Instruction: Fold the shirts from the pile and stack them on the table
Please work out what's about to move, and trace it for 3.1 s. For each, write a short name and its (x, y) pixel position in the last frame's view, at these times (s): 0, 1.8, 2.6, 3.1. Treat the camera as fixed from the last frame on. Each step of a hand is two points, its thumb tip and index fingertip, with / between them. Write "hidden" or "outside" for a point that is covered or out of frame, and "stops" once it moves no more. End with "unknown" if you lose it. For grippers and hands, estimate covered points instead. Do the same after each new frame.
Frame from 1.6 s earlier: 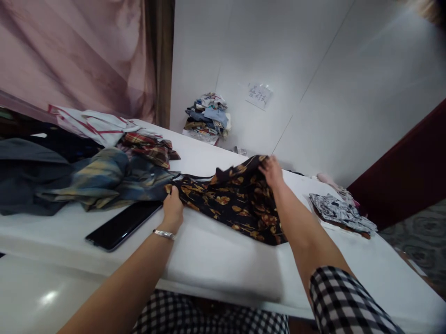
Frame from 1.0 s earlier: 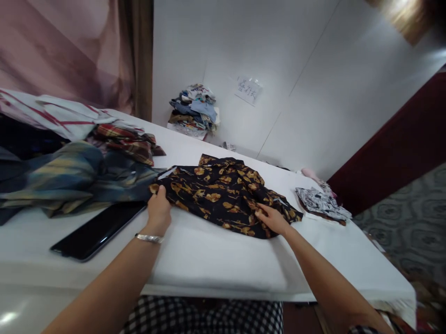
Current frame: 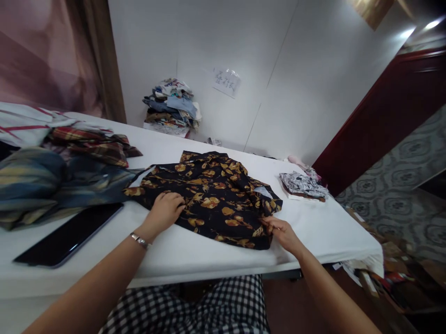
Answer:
black shirt with gold floral print: (209, 198) (215, 198) (214, 195) (222, 194)
left hand: (185, 207)/(186, 206) (156, 200)/(153, 203) (185, 192)/(189, 191) (180, 218)/(187, 216)

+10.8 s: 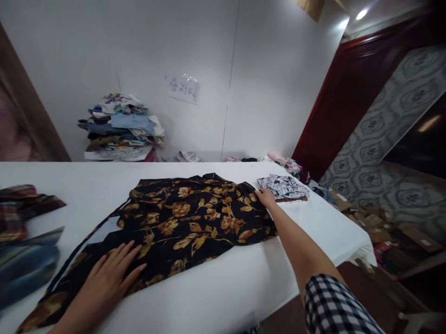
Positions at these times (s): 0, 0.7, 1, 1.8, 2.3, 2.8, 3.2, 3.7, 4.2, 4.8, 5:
black shirt with gold floral print: (178, 223) (183, 221) (173, 227) (173, 233) (173, 232) (175, 227) (174, 224) stops
left hand: (133, 274)/(143, 265) (141, 268)/(145, 250) (146, 259)/(149, 243) (156, 271)/(163, 255) (115, 239)/(119, 244) unknown
right hand: (256, 191)/(256, 192) (263, 148)/(262, 151) (231, 166)/(234, 169) (223, 233)/(220, 239) (240, 216)/(243, 219) (245, 236)/(245, 234) (257, 222)/(255, 220) (269, 225)/(266, 220) (264, 247)/(257, 248) (265, 221)/(264, 219) (265, 224)/(266, 223)

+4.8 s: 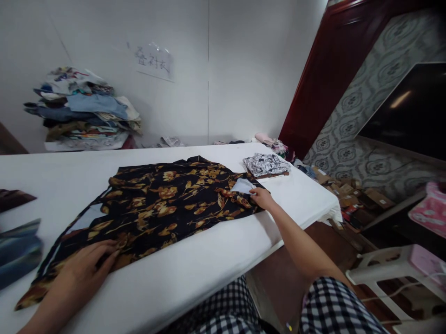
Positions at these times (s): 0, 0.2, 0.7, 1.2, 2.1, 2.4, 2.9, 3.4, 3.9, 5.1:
black shirt with gold floral print: (160, 206) (161, 205) (160, 206) (161, 204) (175, 207) (177, 208) (180, 208) (179, 211) (183, 211) hidden
left hand: (117, 254)/(117, 255) (116, 254)/(116, 254) (114, 255)/(115, 254) (114, 254)/(115, 253) (130, 233)/(128, 223) (132, 236)/(130, 223) (142, 217)/(140, 207) (134, 218)/(120, 210) (133, 219)/(126, 213) (135, 217)/(122, 210)
right hand: (249, 195)/(248, 194) (249, 199)/(250, 198) (252, 199)/(248, 195) (244, 191)/(240, 187) (212, 210)/(209, 198) (214, 213)/(212, 201) (206, 197)/(204, 191) (186, 178)/(183, 177) (193, 161)/(193, 163) unknown

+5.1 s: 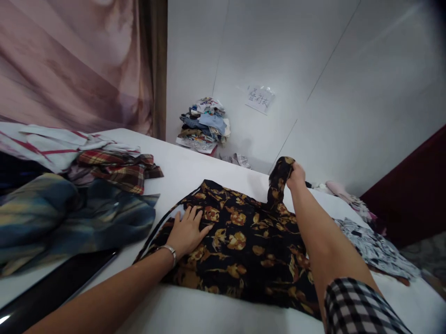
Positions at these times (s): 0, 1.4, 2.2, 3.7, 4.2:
black shirt with gold floral print: hidden (248, 247) (239, 240) (239, 265) (238, 249)
left hand: (210, 225)/(202, 211) (218, 187)/(222, 187) (215, 172)/(217, 172) (205, 220)/(211, 219) (205, 221)/(204, 216)

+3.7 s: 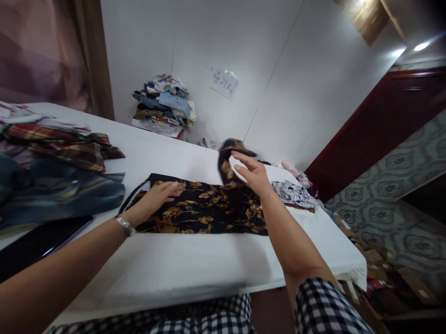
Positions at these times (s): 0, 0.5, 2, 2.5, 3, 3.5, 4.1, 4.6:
left hand: (176, 185)/(181, 187) (176, 188)/(175, 188) (158, 180)/(151, 182) (179, 186)/(176, 188) (179, 181)/(176, 182) (180, 198)/(180, 197) (173, 199)/(177, 192) (173, 204)/(177, 194)
right hand: (243, 164)/(241, 154) (254, 190)/(253, 190) (251, 198)/(248, 193) (269, 200)/(268, 196) (257, 195)/(254, 188) (264, 199)/(258, 198) (239, 198)/(241, 192) (257, 191)/(255, 187)

